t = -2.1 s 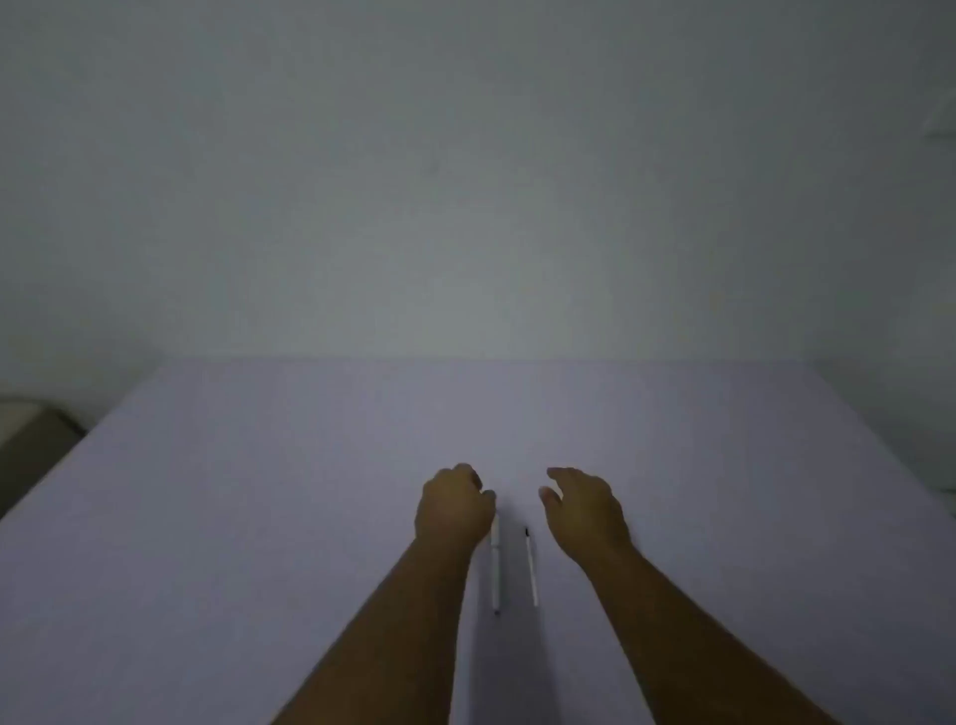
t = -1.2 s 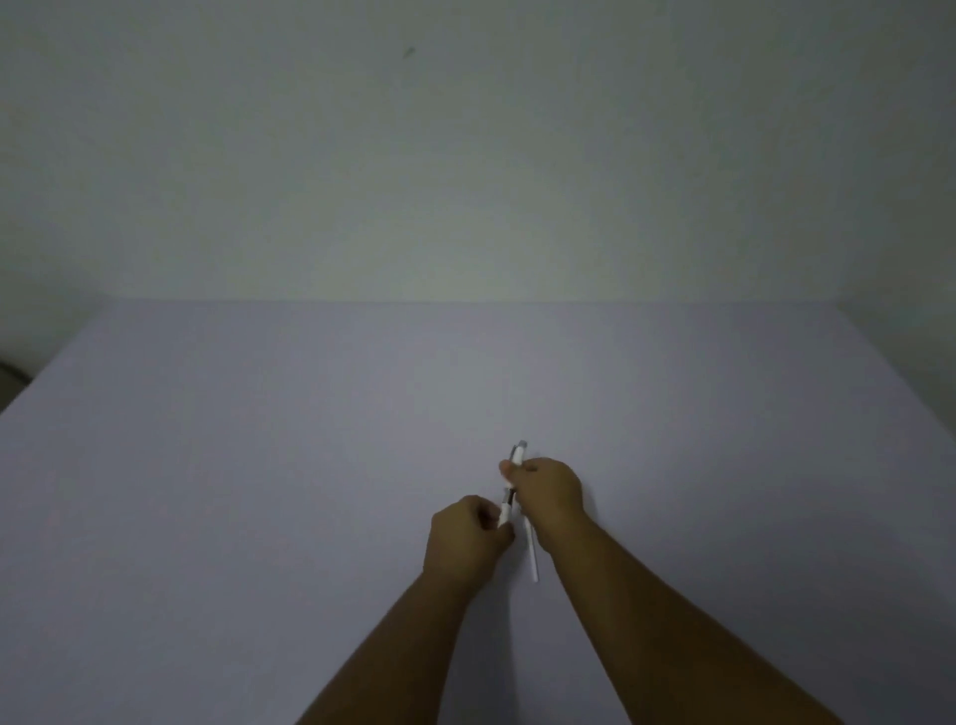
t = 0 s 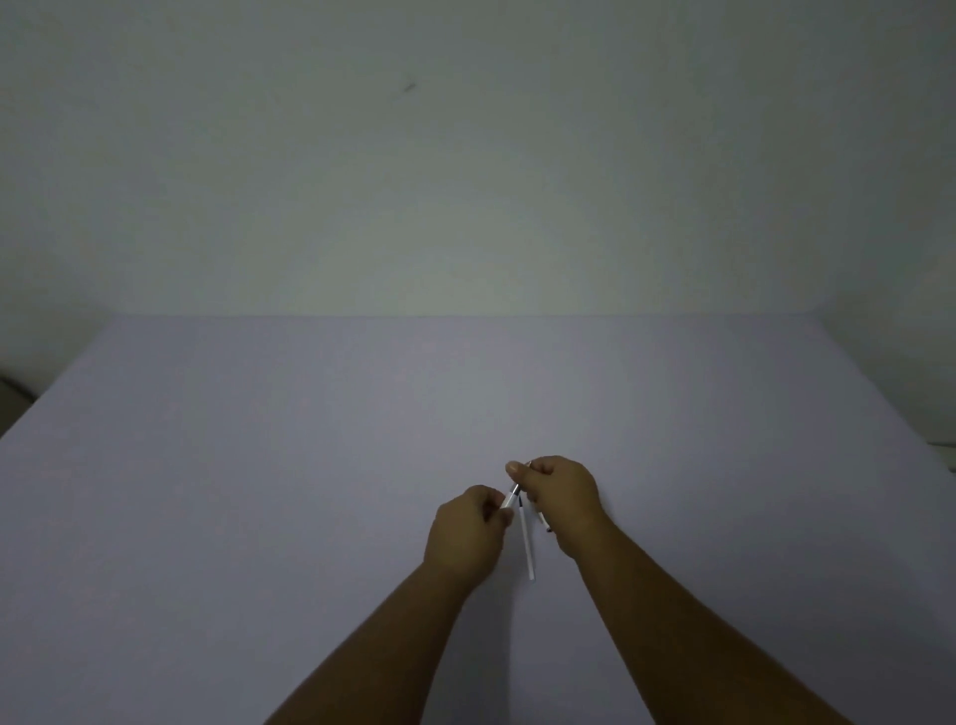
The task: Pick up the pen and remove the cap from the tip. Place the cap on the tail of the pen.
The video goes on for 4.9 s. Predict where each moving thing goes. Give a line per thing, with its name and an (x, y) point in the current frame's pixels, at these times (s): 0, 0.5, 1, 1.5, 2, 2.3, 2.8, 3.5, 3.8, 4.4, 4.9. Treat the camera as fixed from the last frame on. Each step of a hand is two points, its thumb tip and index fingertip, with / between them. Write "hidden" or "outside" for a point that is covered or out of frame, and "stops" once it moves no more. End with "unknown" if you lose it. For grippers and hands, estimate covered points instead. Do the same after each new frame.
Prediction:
silver pen grip section: (515, 489) (524, 485) (530, 487) (527, 487) (541, 479) (540, 479) (551, 465) (565, 474) (555, 503) (559, 511) (559, 511)
clear pen refill with dark tip: hidden hidden hidden hidden hidden hidden (532, 486) (508, 467) (513, 475) (531, 474) (589, 519)
right hand: (510, 461)/(519, 485) (519, 480)/(515, 478) (524, 477)/(526, 480) (521, 474)/(526, 485) (532, 476)/(527, 465) (531, 480)/(525, 463) (540, 467)/(535, 463) (565, 487)/(563, 475) (562, 505)/(556, 494) (548, 477)/(537, 472) (583, 506)/(587, 513)

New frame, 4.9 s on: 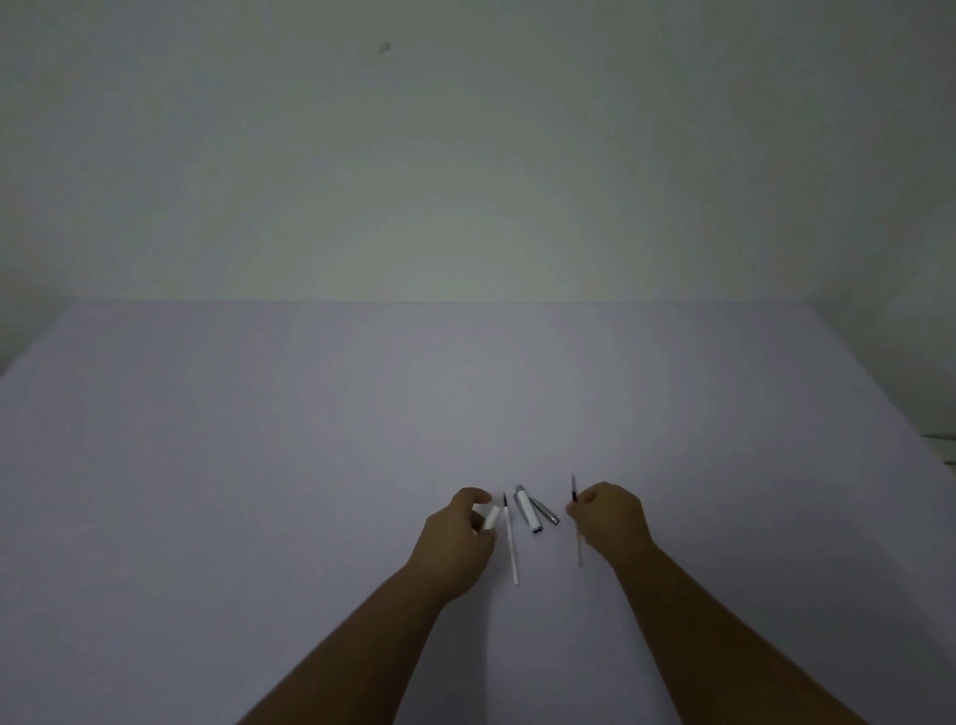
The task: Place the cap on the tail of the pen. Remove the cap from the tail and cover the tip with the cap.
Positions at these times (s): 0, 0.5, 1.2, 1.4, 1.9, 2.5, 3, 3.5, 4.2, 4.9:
white pen barrel: (490, 520) (476, 515) (469, 521) (477, 519) (486, 514) (478, 507) (472, 510) (480, 510) (487, 508) (495, 511)
silver pen grip section: (545, 510) (545, 510) (545, 510) (545, 510) (545, 510) (545, 510) (540, 500) (531, 437) (508, 474) (519, 482)
white pen refill: (511, 538) (511, 538) (512, 474) (517, 475) (511, 483) (490, 486) (486, 489) (495, 488) hidden hidden
left hand: (490, 519)/(489, 491) (478, 518)/(475, 504) (474, 531)/(469, 521) (483, 529)/(477, 520) (494, 524)/(486, 513) (486, 518)/(491, 482) (481, 522)/(488, 488) (489, 521)/(497, 486) (494, 518)/(486, 502) (507, 519)/(498, 505)
right hand: (570, 504)/(574, 511) (565, 495)/(574, 503) (512, 476)/(513, 481) (520, 472)/(516, 479) (508, 480)/(503, 495) (548, 470)/(544, 474) (551, 497)/(559, 503) (530, 441)/(529, 440) (502, 479)/(497, 477) (498, 463)/(507, 482)

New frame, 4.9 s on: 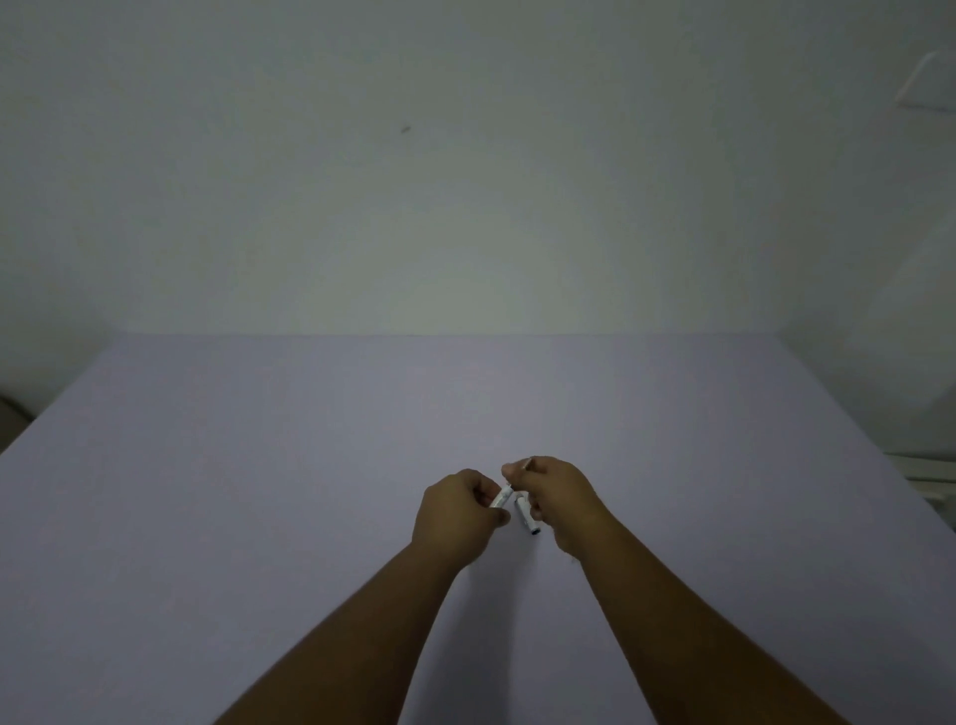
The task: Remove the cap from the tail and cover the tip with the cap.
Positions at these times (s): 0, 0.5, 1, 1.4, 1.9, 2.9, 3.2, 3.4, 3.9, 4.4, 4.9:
white pen barrel: (497, 502) (504, 506) (513, 512) (510, 508) (516, 511) (508, 505) (482, 503) (476, 505) (480, 503) (493, 512) (492, 514)
white pen cap with clip: (527, 514) (527, 514) (527, 514) (527, 514) (527, 514) (527, 514) (527, 514) (519, 502) (525, 452) (524, 449) (506, 470)
silver pen grip section: (517, 477) (517, 484) (531, 489) (523, 488) (532, 493) (522, 485) (493, 469) (483, 471) (489, 470) (505, 481) hidden
left hand: (507, 509)/(500, 497) (515, 515)/(506, 500) (524, 522)/(516, 508) (522, 517)/(514, 504) (526, 521)/(517, 507) (518, 513)/(509, 501) (498, 508)/(486, 496) (491, 509)/(482, 503) (495, 509)/(484, 502) (509, 518)/(496, 512) (507, 515)/(496, 509)
right hand: (499, 462)/(507, 478) (512, 459)/(515, 480) (511, 465)/(527, 495) (516, 469)/(519, 485) (512, 465)/(523, 491) (511, 465)/(518, 482) (540, 476)/(535, 484) (518, 496)/(529, 501) (521, 446)/(516, 457) (519, 443)/(519, 448) (498, 470)/(497, 476)

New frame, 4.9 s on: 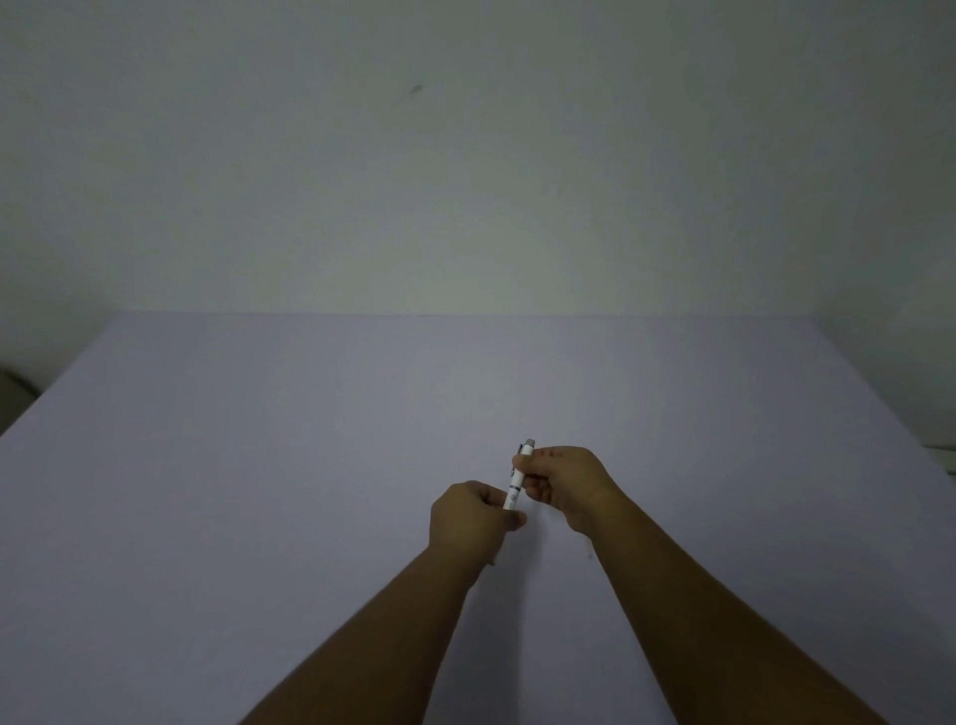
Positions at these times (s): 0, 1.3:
white pen cap with clip: (523, 462) (510, 481)
right hand: (514, 461)/(513, 468) (545, 508)/(548, 515)

